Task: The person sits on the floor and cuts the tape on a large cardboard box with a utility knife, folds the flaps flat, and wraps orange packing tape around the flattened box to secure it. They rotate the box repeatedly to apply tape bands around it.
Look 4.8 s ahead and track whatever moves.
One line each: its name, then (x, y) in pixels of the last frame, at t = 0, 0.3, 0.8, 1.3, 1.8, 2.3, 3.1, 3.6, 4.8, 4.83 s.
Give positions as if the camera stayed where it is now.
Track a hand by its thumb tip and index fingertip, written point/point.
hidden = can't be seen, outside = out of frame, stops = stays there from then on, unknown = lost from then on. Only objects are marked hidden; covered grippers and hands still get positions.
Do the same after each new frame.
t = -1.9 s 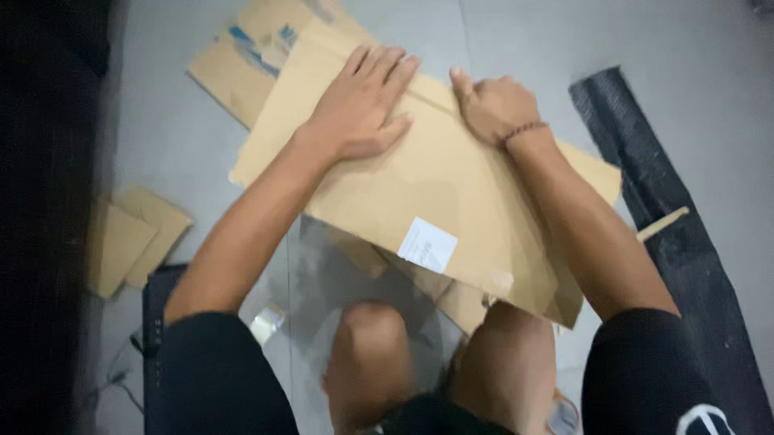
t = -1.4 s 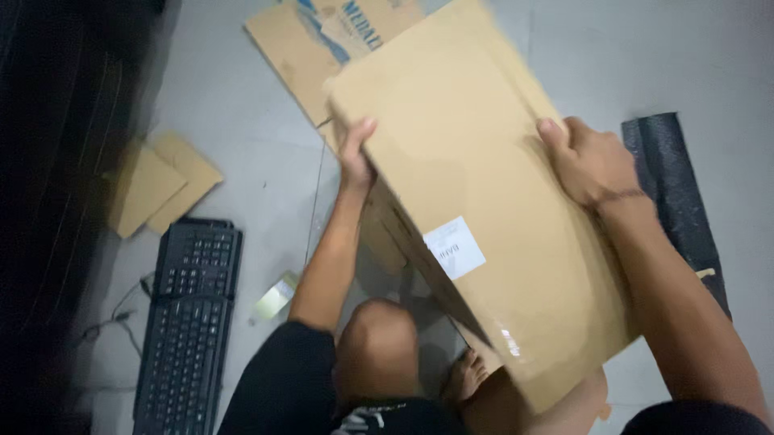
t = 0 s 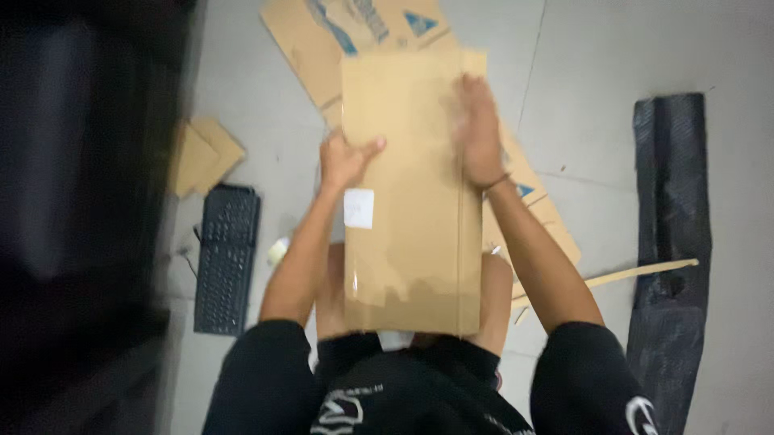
large plain cardboard box: (412, 193) (408, 178) (399, 185) (422, 198) (443, 183) (445, 189) (444, 189) (443, 191) (439, 198) (440, 199)
yellow utility knife: hidden hidden (501, 256) (483, 181) (404, 78) (393, 56) (401, 54) (399, 65) (420, 48) (420, 50)
left hand: (382, 143)/(362, 135) (376, 128)/(356, 124) (369, 124)/(355, 120) (385, 120)/(369, 115) (402, 121)/(383, 128) (386, 129)/(387, 123) (381, 134)/(385, 122) (381, 116)/(384, 127) (391, 22)/(390, 48) (390, 22)/(391, 48)
right hand: (459, 117)/(464, 82) (508, 220)/(508, 222) (494, 260)/(489, 265) (469, 213)/(484, 180) (408, 109)/(414, 72) (392, 97)/(403, 49) (394, 109)/(411, 52) (397, 108)/(409, 63) (414, 74)/(434, 75) (414, 74)/(434, 76)

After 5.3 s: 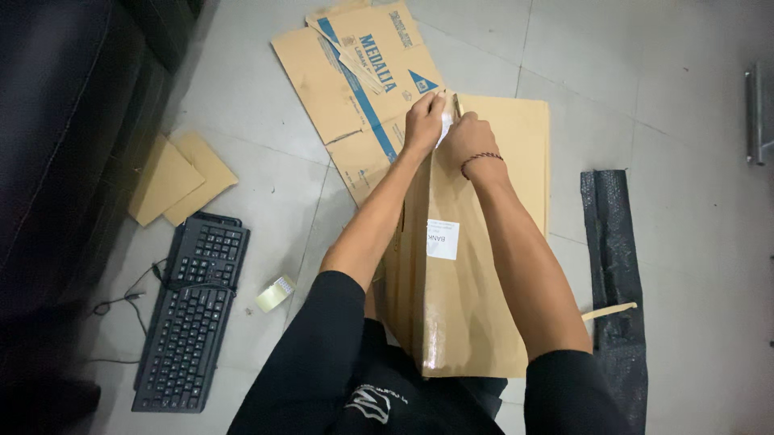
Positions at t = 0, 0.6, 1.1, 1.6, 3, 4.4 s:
large plain cardboard box: (476, 236) (481, 238) (481, 234) (483, 226) (477, 239) (483, 218)
yellow utility knife: (458, 109) (456, 143) (450, 200) (450, 195) (439, 359) (529, 237)
left hand: (447, 77)/(443, 99) (446, 74)/(444, 97) (446, 78)/(445, 101) (442, 148)/(432, 168) (435, 190)/(414, 217) (451, 63)/(436, 101)
right hand: (452, 131)/(463, 132) (449, 159)/(461, 164) (449, 217)/(458, 225) (448, 222)/(459, 221) (428, 399)/(435, 398) (527, 264)/(524, 244)

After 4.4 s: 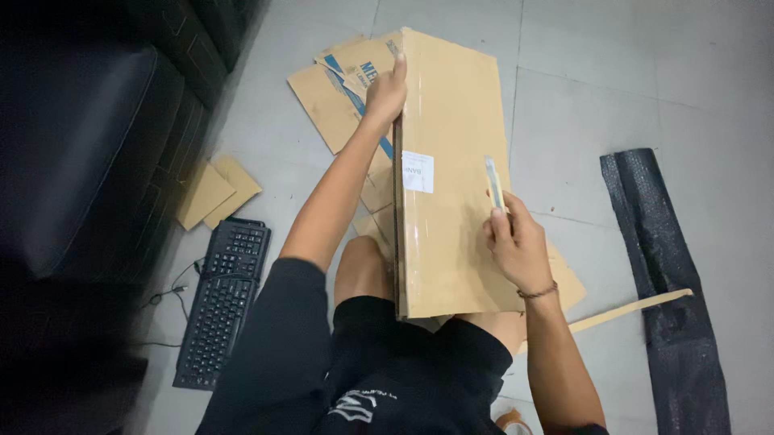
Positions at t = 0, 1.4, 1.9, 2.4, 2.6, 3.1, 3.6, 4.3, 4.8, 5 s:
large plain cardboard box: (455, 181) (450, 188) (450, 183) (449, 184) (448, 179) (448, 182) (455, 201) (460, 202) stops
yellow utility knife: (495, 187) (472, 197) (485, 192) (464, 200) (473, 192) (476, 186) (443, 76) (432, 51) (436, 101) (436, 117)
left hand: (403, 48)/(406, 88) (399, 164)/(419, 185) (395, 167)/(418, 176) (392, 221)/(412, 235) (389, 216)/(418, 222) (392, 120)/(404, 137) (415, 29)/(419, 54) (422, 32)/(414, 56) (424, 16)/(417, 41) (426, 9)/(421, 37)
right hand: (495, 213)/(493, 197) (464, 214)/(468, 204) (470, 208)/(471, 205) (455, 215)/(458, 209) (464, 208)/(465, 206) (474, 215)/(467, 199) (450, 99)/(448, 83) (447, 69)/(432, 56) (450, 110)/(435, 98) (452, 134)/(439, 113)

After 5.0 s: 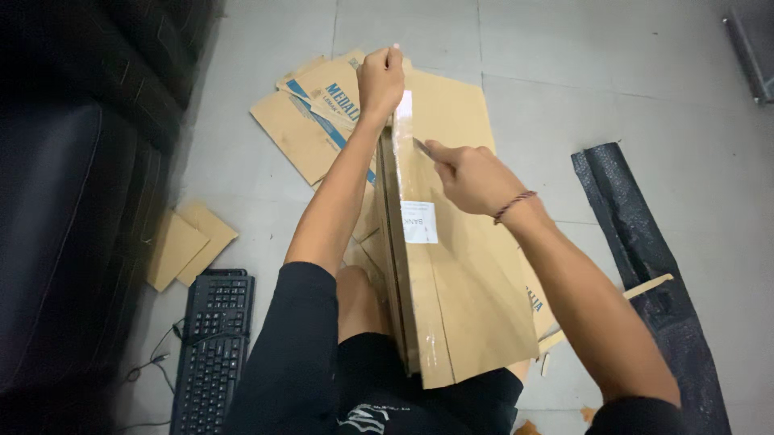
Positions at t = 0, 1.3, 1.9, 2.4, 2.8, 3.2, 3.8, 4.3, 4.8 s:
large plain cardboard box: (460, 230) (452, 222) (443, 222) (449, 218) (451, 216) (451, 216) (447, 215) (440, 226) (443, 231)
yellow utility knife: (427, 151) (436, 234) (437, 279) (447, 361) (539, 362) (546, 280) hidden hidden hidden
cardboard strip with white label: hidden (399, 202) (394, 209) (395, 192) (295, 201) (307, 266) (320, 237) stops
left hand: (399, 38)/(396, 65) (398, 80)/(395, 106) (392, 165)/(387, 188) (394, 154)/(396, 178) (270, 171)/(288, 173) (313, 232)/(312, 243) (372, 179)/(373, 173) (375, 185)/(398, 181) (405, 215)/(376, 183)
right hand: (447, 168)/(428, 146) (454, 254)/(433, 225) (463, 310)/(445, 277) (468, 367)/(443, 335) (559, 400)/(543, 361) (542, 289)/(549, 270) (527, 203)/(512, 187) (418, 158)/(433, 124) (427, 107)/(426, 81)

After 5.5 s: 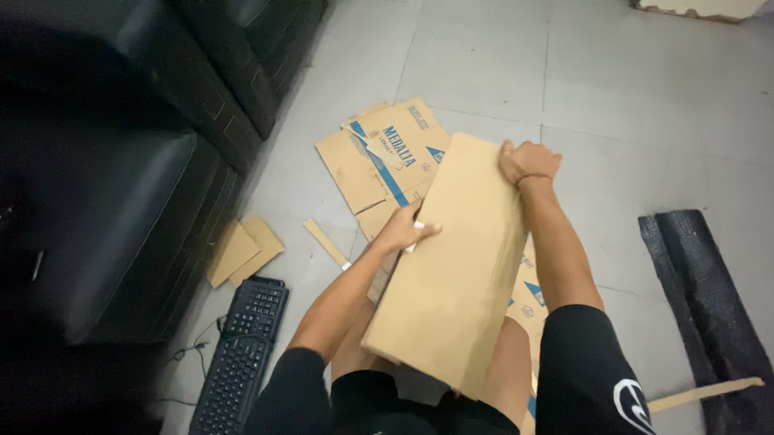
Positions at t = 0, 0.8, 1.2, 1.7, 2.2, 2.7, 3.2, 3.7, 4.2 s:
large plain cardboard box: (453, 260) (515, 292) (518, 291) (513, 291) (515, 300) (522, 294) (533, 305) stops
left hand: (443, 228)/(435, 195) (531, 218)/(516, 226) (528, 230)/(512, 222) (517, 240)/(490, 225) (477, 289)/(458, 292) (511, 321)/(508, 336) (468, 318)/(471, 310) (426, 260)/(422, 226) (421, 262)/(415, 231)
right hand: (506, 141)/(521, 157) (592, 265)/(617, 242) (521, 262)/(546, 229) (545, 289)/(620, 311) (542, 250)/(553, 204) (519, 223)/(528, 202) (508, 222)/(532, 200) (532, 229)/(519, 220) (574, 247)/(578, 260)

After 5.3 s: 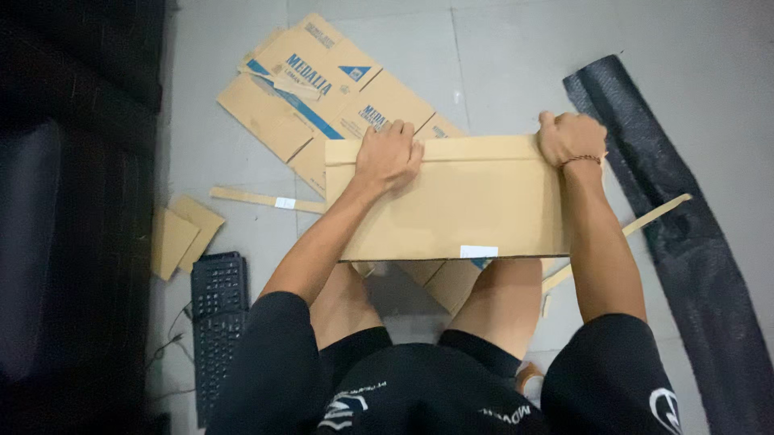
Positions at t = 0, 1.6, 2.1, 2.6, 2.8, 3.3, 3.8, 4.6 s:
large plain cardboard box: (460, 199) (418, 204) (429, 197) (441, 189) (447, 185) (435, 213) (434, 224) (442, 179)
orange packing tape roll: (530, 381) (530, 381) (530, 381) (530, 381) (530, 381) (530, 381) (526, 400) (513, 177)
left hand: (419, 144)/(408, 138) (433, 219)/(439, 188) (348, 257)/(359, 242) (306, 374)/(302, 369) (384, 276)/(377, 251) (433, 249)/(444, 212) (436, 254)/(438, 217) (459, 198)/(458, 182)

